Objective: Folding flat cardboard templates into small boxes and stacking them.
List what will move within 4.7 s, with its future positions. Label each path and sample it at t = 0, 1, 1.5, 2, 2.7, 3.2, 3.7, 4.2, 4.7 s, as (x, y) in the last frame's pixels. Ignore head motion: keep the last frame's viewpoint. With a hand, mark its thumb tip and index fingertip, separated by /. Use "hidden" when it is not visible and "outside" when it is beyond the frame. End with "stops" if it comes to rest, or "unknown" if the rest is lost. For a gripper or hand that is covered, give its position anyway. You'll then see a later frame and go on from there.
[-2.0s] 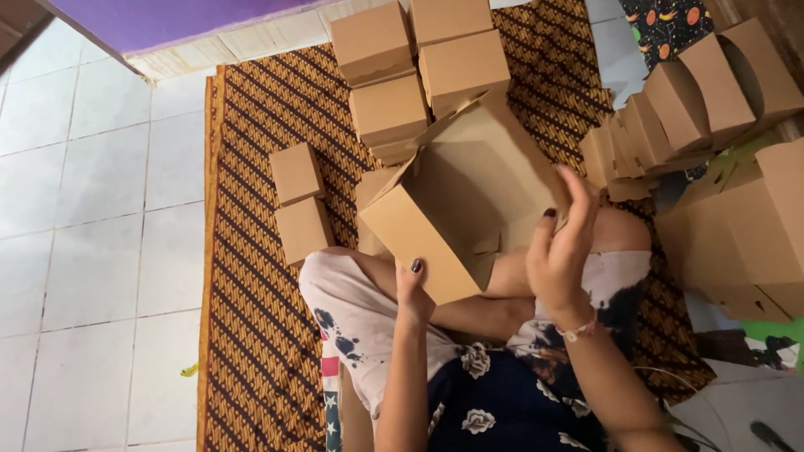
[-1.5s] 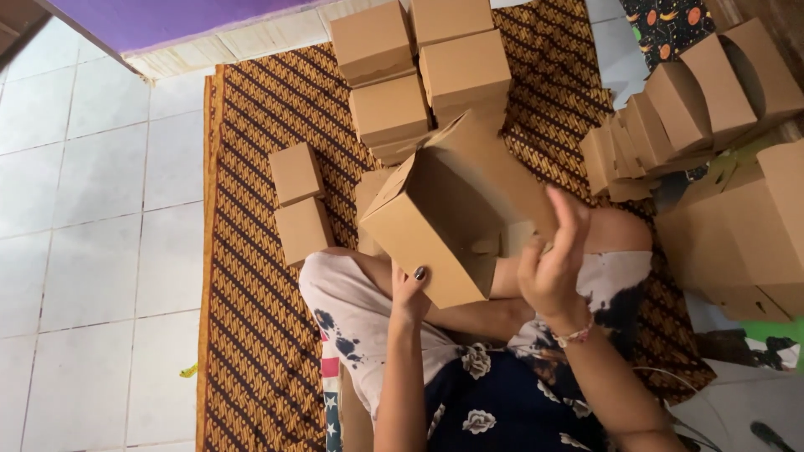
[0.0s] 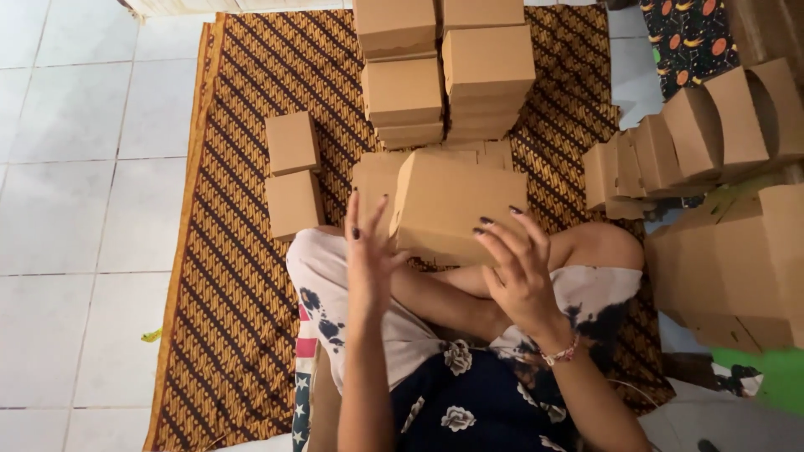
brown cardboard box with lid: (457, 210) (418, 217) (384, 105) (394, 78) (397, 76) (405, 73) stops
brown cardboard box template: (379, 178) (379, 178) (379, 178) (379, 178) (379, 178) (379, 178) (379, 178) (455, 204) (461, 205)
left hand: (356, 230)/(353, 195) (406, 244)/(361, 209) (330, 235)/(315, 219) (326, 230)/(320, 222) (326, 227)/(323, 222) (334, 228)/(330, 222) (365, 227)/(350, 226) (387, 224)/(379, 212) (386, 223)/(378, 213)
right hand: (488, 255)/(475, 230) (450, 231)/(436, 237) (407, 109)/(421, 129) (409, 82)/(424, 111) (423, 85)/(429, 107) (431, 129)/(445, 148) (500, 199)/(504, 208) (490, 209)/(520, 202) (501, 200)/(512, 201)

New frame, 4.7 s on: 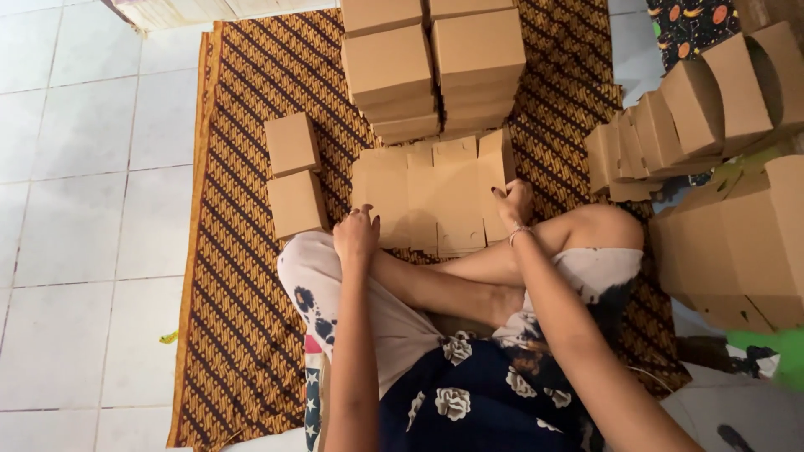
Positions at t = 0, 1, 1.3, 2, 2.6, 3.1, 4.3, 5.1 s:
brown cardboard box template: (432, 196) (421, 202) (421, 205) (431, 235) (402, 274) (425, 282) (454, 211) (432, 162)
left hand: (378, 219)/(370, 210) (386, 217)/(379, 209) (387, 217)/(379, 210) (387, 217)/(385, 206) (395, 258)/(367, 231) (417, 265)/(424, 241) (428, 215)/(423, 204) (463, 202)/(459, 183)
right hand: (494, 189)/(506, 189) (500, 189)/(500, 173) (507, 195)/(509, 183) (527, 230)/(526, 211) (455, 301)/(437, 278) (505, 216)/(500, 175) (510, 194)/(499, 193) (517, 172)/(519, 181)

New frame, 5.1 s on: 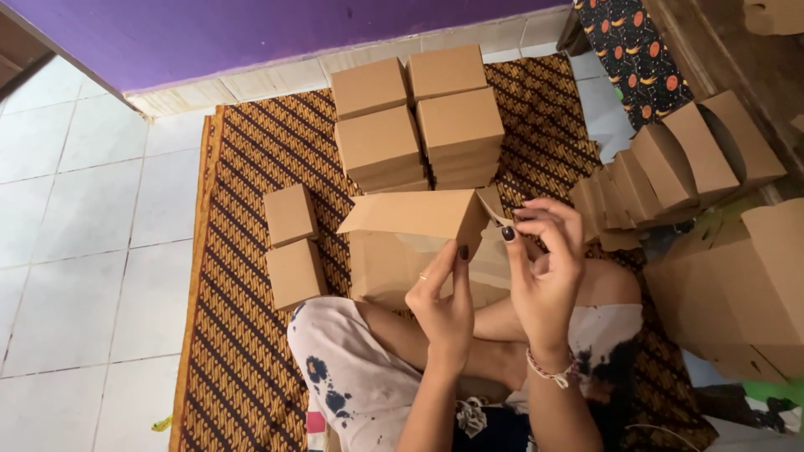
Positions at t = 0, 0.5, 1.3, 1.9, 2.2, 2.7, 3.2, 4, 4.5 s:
brown cardboard box template: (430, 223) (411, 226) (385, 207) (385, 208) (389, 212) (391, 212) (448, 218) (415, 234) (414, 225)
left hand: (461, 255)/(456, 238) (459, 250)/(451, 227) (436, 221)/(420, 200) (440, 218)/(429, 197) (443, 219)/(436, 197) (441, 223)/(436, 197) (363, 261)/(399, 226) (444, 271)/(443, 264) (459, 275)/(443, 254)
right hand: (510, 227)/(512, 234) (484, 218)/(488, 224) (453, 199)/(453, 200) (457, 201)/(459, 204) (451, 204)/(457, 209) (451, 208)/(457, 206) (526, 186)/(525, 190) (550, 206)/(543, 179) (451, 272)/(442, 258)

